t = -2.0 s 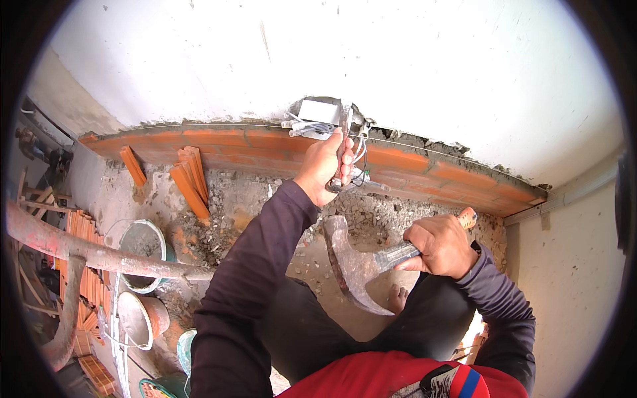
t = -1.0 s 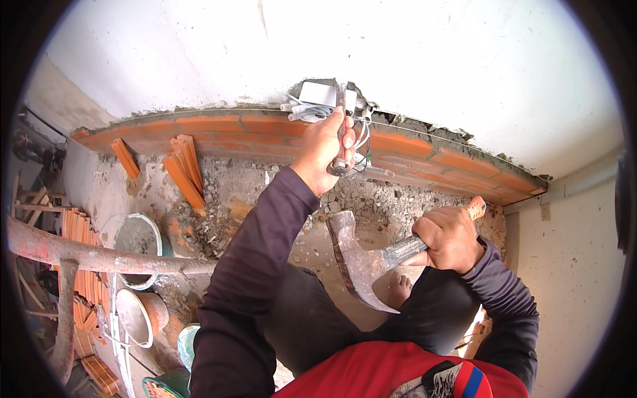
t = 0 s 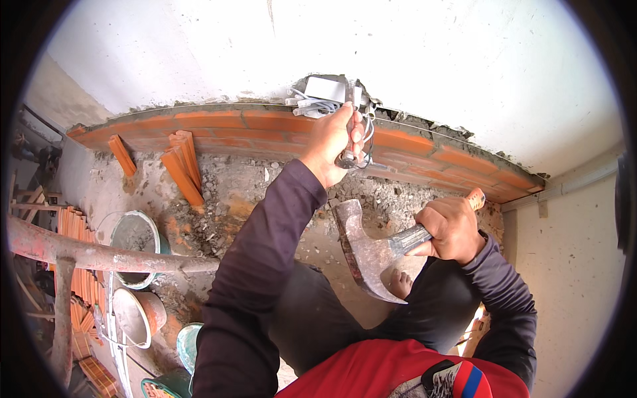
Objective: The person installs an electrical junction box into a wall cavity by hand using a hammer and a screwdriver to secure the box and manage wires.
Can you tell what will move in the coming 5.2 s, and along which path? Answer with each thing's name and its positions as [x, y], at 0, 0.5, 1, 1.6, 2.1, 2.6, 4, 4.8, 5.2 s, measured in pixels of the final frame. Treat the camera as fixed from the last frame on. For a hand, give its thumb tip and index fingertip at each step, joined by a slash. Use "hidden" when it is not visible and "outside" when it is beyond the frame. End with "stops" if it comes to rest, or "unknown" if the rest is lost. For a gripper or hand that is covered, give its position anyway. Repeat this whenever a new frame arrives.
claw hammer with orange handle: [396, 245] [395, 272] [404, 216] [386, 243] [366, 204] [373, 247] [378, 247] [380, 255] [381, 210]
steel chisel: [349, 123] [354, 125] [353, 123] [317, 119] [313, 118] [315, 119] [322, 114] [330, 118] [333, 119]
left hand: [348, 103]/[358, 119] [353, 104]/[362, 121] [352, 102]/[361, 119] [312, 97]/[321, 111] [310, 93]/[320, 108] [313, 91]/[321, 104] [319, 90]/[328, 102] [330, 94]/[339, 106] [332, 93]/[341, 104]
right hand: [404, 258]/[426, 225] [403, 275]/[421, 237] [407, 235]/[439, 215] [393, 257]/[418, 224] [372, 231]/[406, 206] [373, 249]/[401, 214] [379, 238]/[411, 210] [385, 267]/[412, 229] [386, 232]/[418, 209]

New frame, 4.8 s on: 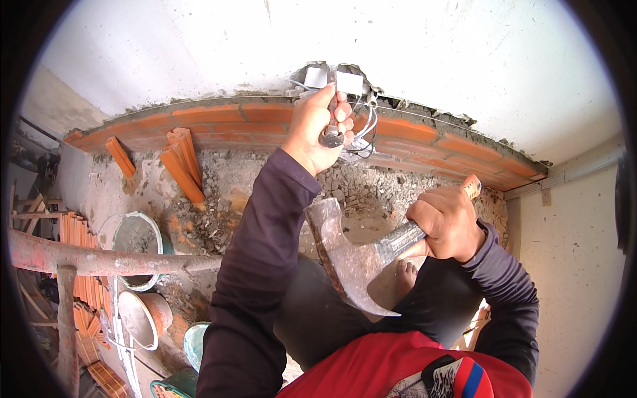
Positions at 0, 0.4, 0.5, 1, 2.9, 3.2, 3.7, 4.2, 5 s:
claw hammer with orange handle: [388, 247] [388, 200] [393, 232] [389, 222] [373, 238] [374, 198] [401, 211] [454, 228] [419, 238]
steel chisel: [332, 107] [335, 109] [334, 108] [323, 105] [302, 112] [307, 105] [290, 125] [258, 228] [279, 247]
left hand: [331, 84]/[342, 95] [333, 82]/[343, 94] [333, 83]/[343, 96] [324, 80]/[334, 92] [307, 83]/[315, 94] [311, 80]/[317, 91] [293, 95]/[301, 107] [262, 241]/[260, 252] [298, 141]/[270, 126]
right hand: [394, 259]/[420, 219] [394, 222]/[426, 199] [396, 234]/[424, 204] [393, 244]/[421, 208] [381, 250]/[408, 211] [377, 221]/[411, 194] [404, 227]/[436, 197] [451, 236]/[462, 234] [409, 130]/[413, 120]

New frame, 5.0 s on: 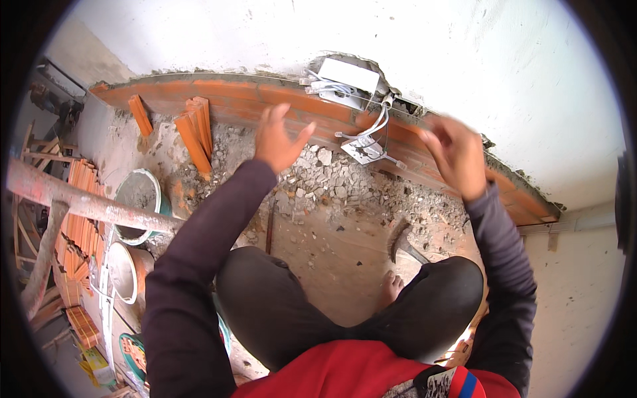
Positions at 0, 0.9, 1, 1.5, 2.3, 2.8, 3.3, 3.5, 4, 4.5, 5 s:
white junction box: [347, 81] [341, 80] [339, 79] [342, 79] [344, 91] [346, 94] [346, 102] [347, 104] [349, 101] [344, 93] [346, 88]
left hand: [310, 129]/[286, 110] [375, 103]/[320, 88] [374, 101]/[321, 86] [372, 102]/[325, 85] [371, 101]/[323, 76] [370, 99]/[325, 75] [369, 96]/[319, 78] [369, 97]/[319, 80] [368, 100]/[322, 82] [370, 104]/[319, 81] [346, 105]/[317, 81]
right hand: [422, 137]/[428, 128] [366, 66]/[375, 65] [365, 69]/[374, 64] [368, 72]/[376, 62] [372, 71]/[379, 66] [376, 70]/[383, 65] [374, 68]/[382, 61] [374, 68]/[381, 63] [373, 68]/[380, 61] [372, 67]/[378, 61] [373, 69]/[379, 66]

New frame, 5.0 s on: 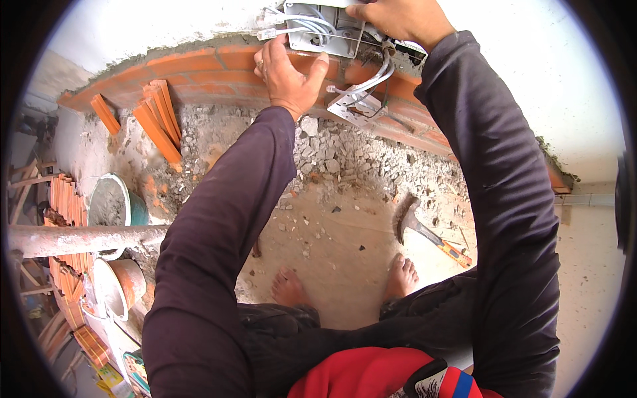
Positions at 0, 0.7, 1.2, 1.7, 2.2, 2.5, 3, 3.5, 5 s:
white junction box: [324, 26] [327, 25] [325, 24] [327, 23] [324, 26] [324, 28] [331, 33] [323, 42] [330, 21]
bundle of grey cables: [301, 25] [301, 25] [300, 25] [314, 18] [305, 14] [313, 16] [328, 28] hidden [323, 13]
left hand: [326, 58]/[286, 34] [330, 59]/[286, 27] [303, 41]/[284, 36] [310, 17]/[292, 21] [294, 12]/[262, 2] [302, 13]/outside [308, 8]/outside [309, 9]/outside [308, 14]/outside
right hand: [360, 7]/[368, 4] [361, 8]/[369, 4] [363, 8]/[368, 4] [365, 8]/[368, 3] [362, 10]/[368, 3] [361, 8]/[367, 3] [361, 6]/[367, 1] outside [367, 14]/[381, 9]

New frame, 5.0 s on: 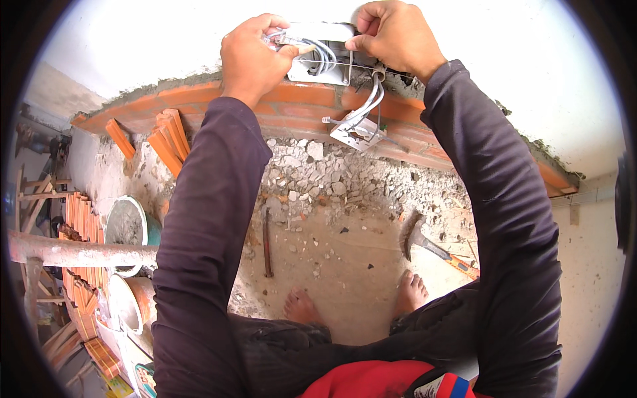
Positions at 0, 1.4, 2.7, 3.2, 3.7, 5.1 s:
white junction box: [321, 52] [322, 58] [325, 71] [317, 72] [318, 69] [318, 77]
bundle of grey cables: [312, 48] [314, 48] [327, 65] [321, 67] [322, 63] hidden
right hand: [354, 41]/[366, 35] [365, 41]/[363, 33] [364, 38]/[355, 29] [359, 40]/[350, 32] [358, 42]/[352, 32] [392, 259]/[397, 242]

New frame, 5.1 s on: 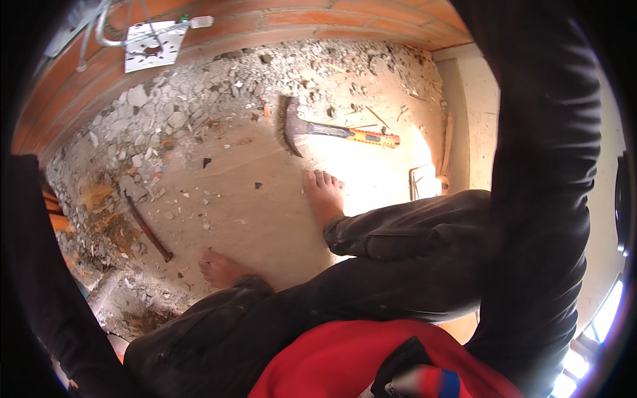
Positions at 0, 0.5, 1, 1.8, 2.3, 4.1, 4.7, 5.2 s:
right hand: [268, 172]/[262, 147] [309, 192]/[308, 179] [314, 106]/[315, 85] unknown

